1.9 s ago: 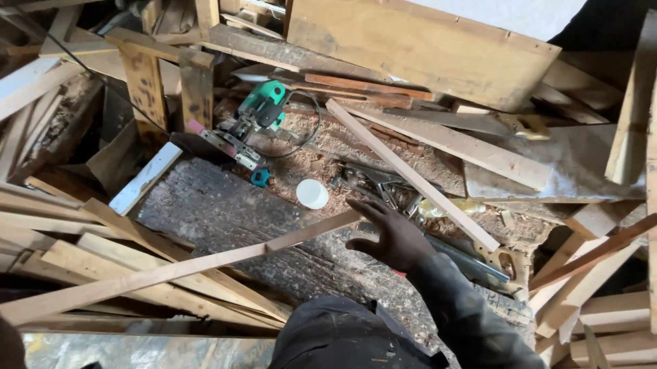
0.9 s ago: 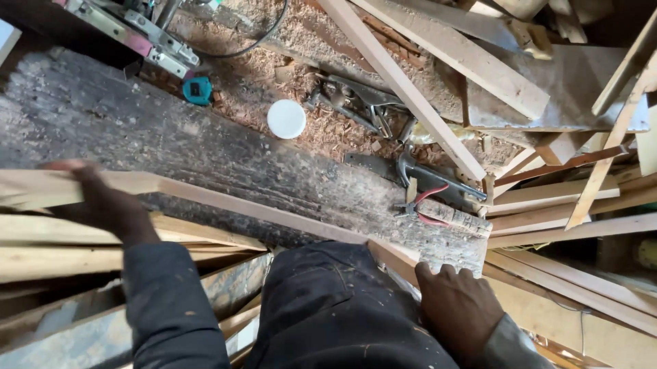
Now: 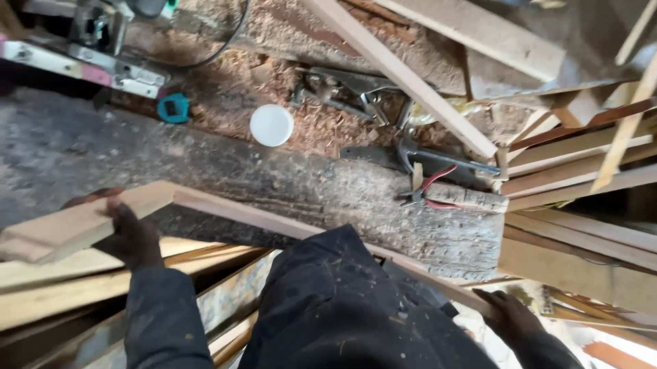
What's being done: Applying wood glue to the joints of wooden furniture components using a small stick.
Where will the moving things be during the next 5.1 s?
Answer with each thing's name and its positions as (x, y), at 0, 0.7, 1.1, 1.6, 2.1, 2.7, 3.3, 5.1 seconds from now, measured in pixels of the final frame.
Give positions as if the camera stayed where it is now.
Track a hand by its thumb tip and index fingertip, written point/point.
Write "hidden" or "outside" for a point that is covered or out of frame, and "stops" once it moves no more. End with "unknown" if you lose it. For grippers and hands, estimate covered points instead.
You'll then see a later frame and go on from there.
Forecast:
long wooden rail with two mortises: (289, 227) (296, 231) (295, 230) (298, 230) (310, 244) (301, 234) (292, 229) (295, 241)
short wooden rail with tenons: (447, 288) (415, 235) (399, 227) (400, 227) (409, 229) stops
short wooden rail with tenons: (87, 220) (122, 221) (95, 230) (93, 241) (105, 270) (4, 238) (29, 177) (55, 190)
left hand: (108, 200)/(94, 202) (114, 195)/(101, 200) (105, 201)/(79, 203) (104, 206)/(60, 208) (101, 225)/(108, 226) outside (23, 158)/(16, 173) (250, 285)/(243, 298)
right hand: (481, 316)/(470, 289) (473, 257)/(453, 236) (450, 255)/(435, 236) (438, 263)/(443, 238) (368, 283)/(372, 254) (354, 259)/(360, 246) (352, 255)/(355, 239) (414, 183)/(412, 161)

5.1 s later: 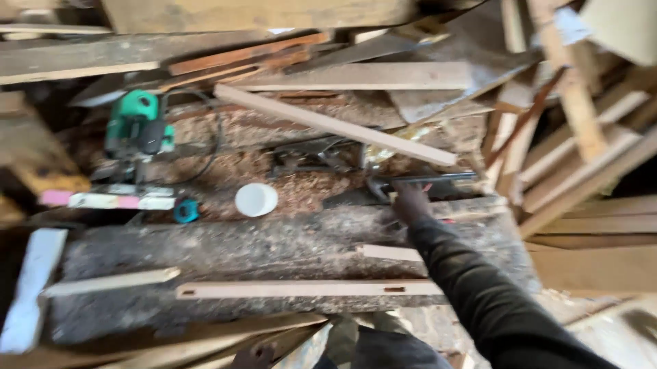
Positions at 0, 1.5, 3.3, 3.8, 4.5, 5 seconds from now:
white plastic glue jar: (258, 200) hidden hidden hidden (417, 277) (476, 292)
round white jar lid: (253, 200) (253, 200) hidden hidden (375, 281) (335, 246)
small flat wooden stick: hidden (427, 292) hidden hidden (469, 335) (510, 343)
right hand: (399, 202)/(391, 184) (447, 293)/(447, 287) unknown

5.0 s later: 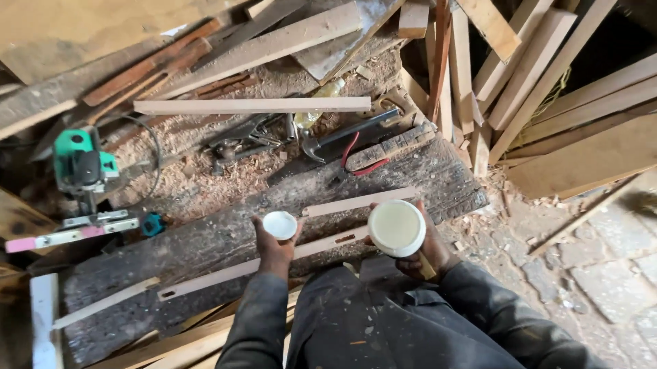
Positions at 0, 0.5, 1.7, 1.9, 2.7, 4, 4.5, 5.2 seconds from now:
short wooden rail with tenons: (359, 202) (359, 202) (359, 202) (359, 202) (359, 202) (376, 201) (357, 227) (244, 316)
white plastic glue jar: (397, 229) (417, 235) (321, 290) (296, 272) (248, 237) hidden hidden (246, 232)
round white jar lid: (279, 224) (276, 211) stops
small flat wooden stick: (426, 266) (429, 276) (430, 304) (430, 304) (386, 304) (487, 280) (449, 241) (254, 242)
left hand: (253, 218)/(269, 220) (252, 222)/(251, 222) (333, 313)/(291, 282) (311, 288)/(268, 267) (251, 252)/(221, 232) (368, 206)/(369, 200) (345, 234)/(348, 217) (212, 335)/(221, 322)
right hand: (422, 197)/(372, 205) (417, 211)/(380, 234) (407, 276)/(418, 294) (409, 284)/(428, 298) (386, 293)/(391, 298) (499, 283)/(496, 281) (463, 246)/(458, 240) (260, 240)/(267, 234)

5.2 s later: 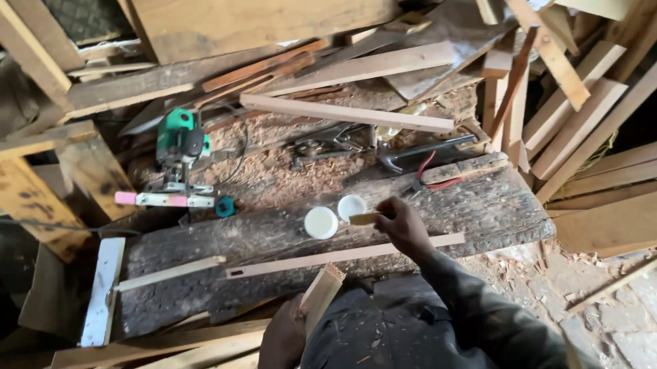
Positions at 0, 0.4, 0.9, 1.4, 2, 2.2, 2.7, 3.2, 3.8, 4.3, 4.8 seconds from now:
short wooden rail with tenons: (316, 302) (293, 327) (275, 346) (280, 326) (289, 304) (293, 302) (295, 313) (294, 318) (305, 316) (308, 315) (311, 312)
small flat wooden stick: (364, 218) (315, 220) (316, 223) (321, 221) (342, 221) (339, 219) (340, 255) (349, 265) (359, 269) (367, 269) (385, 296)
left hand: (305, 304)/(309, 297) (281, 331)/(286, 317) (260, 354)/(264, 340) (267, 330)/(269, 317) (281, 301)/(282, 293) (285, 296)/(287, 288) (295, 297)/(299, 286) (297, 302)/(289, 322) (307, 302)/(304, 313) (305, 300)/(314, 290) (301, 303)/(307, 310)
right hand: (373, 216)/(377, 213) (319, 215)/(318, 217) (318, 218)/(316, 216) (328, 213)/(328, 216) (351, 220)/(352, 220) (351, 219)/(353, 218) (361, 249)/(353, 246) (376, 265)/(370, 268) (389, 274)/(382, 275) (393, 283)/(388, 283) (413, 316)/(412, 322)

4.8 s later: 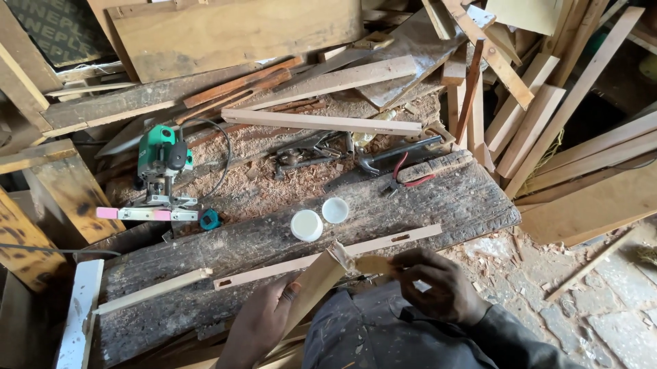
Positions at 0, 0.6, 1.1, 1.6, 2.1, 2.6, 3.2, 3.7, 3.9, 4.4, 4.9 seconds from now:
short wooden rail with tenons: (306, 293) (305, 295) (307, 290) (306, 276) (304, 277) (283, 288) (247, 280) (235, 233) (233, 238) (237, 229) (245, 223)
small flat wooden stick: (374, 264) (374, 259) (372, 261) (371, 241) (354, 239) (348, 218) (320, 222) (303, 224) (302, 217) (306, 219) (319, 214)
left hand: (295, 286)/(302, 294) (295, 291)/(304, 292) (296, 283)/(308, 267) (294, 271)/(304, 251) (290, 272)/(305, 251) (273, 278)/(281, 280) (266, 289)/(235, 276) (252, 237)/(230, 231) (250, 237)/(229, 235) (247, 230)/(232, 216) (253, 231)/(242, 212)
right hand: (401, 279)/(400, 285) (399, 275)/(396, 271) (399, 273)/(392, 266) (397, 245)/(389, 242) (380, 266)/(371, 256) (362, 212)/(359, 207) (307, 222)/(307, 224) (303, 215)/(301, 218) (304, 209)/(304, 211) (311, 212)/(311, 212) (330, 207)/(330, 207)

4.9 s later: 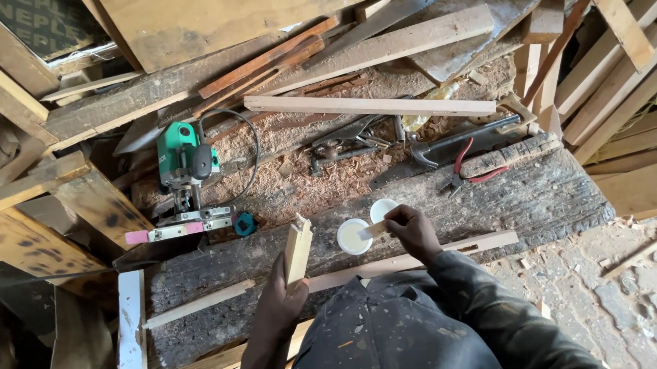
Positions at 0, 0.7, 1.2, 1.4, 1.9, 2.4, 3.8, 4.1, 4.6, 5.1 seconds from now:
short wooden rail with tenons: (295, 266) (318, 283) (335, 288) (349, 291) (362, 305) (369, 340) (384, 252) (367, 254) (349, 245) (241, 225)
small flat wooden stick: (373, 231) (382, 213) (404, 208) (413, 221) (431, 239) (463, 296) (453, 184) (448, 210) (446, 227) (415, 203)
left hand: (307, 281)/(289, 248) (331, 277)/(337, 264) (341, 270)/(347, 255) (355, 275)/(359, 255) (371, 290)/(374, 256) (378, 323)/(385, 305) (381, 249)/(380, 238) (355, 251)/(369, 238) (341, 251)/(354, 234) (210, 215)/(232, 201)
right hand: (386, 223)/(386, 222) (410, 206)/(406, 203) (437, 211)/(435, 210) (445, 220)/(443, 221) (458, 236)/(448, 230) (492, 292)/(478, 291) (480, 184)/(466, 174) (478, 206)/(465, 197) (477, 226)/(462, 224) (440, 210)/(433, 197)

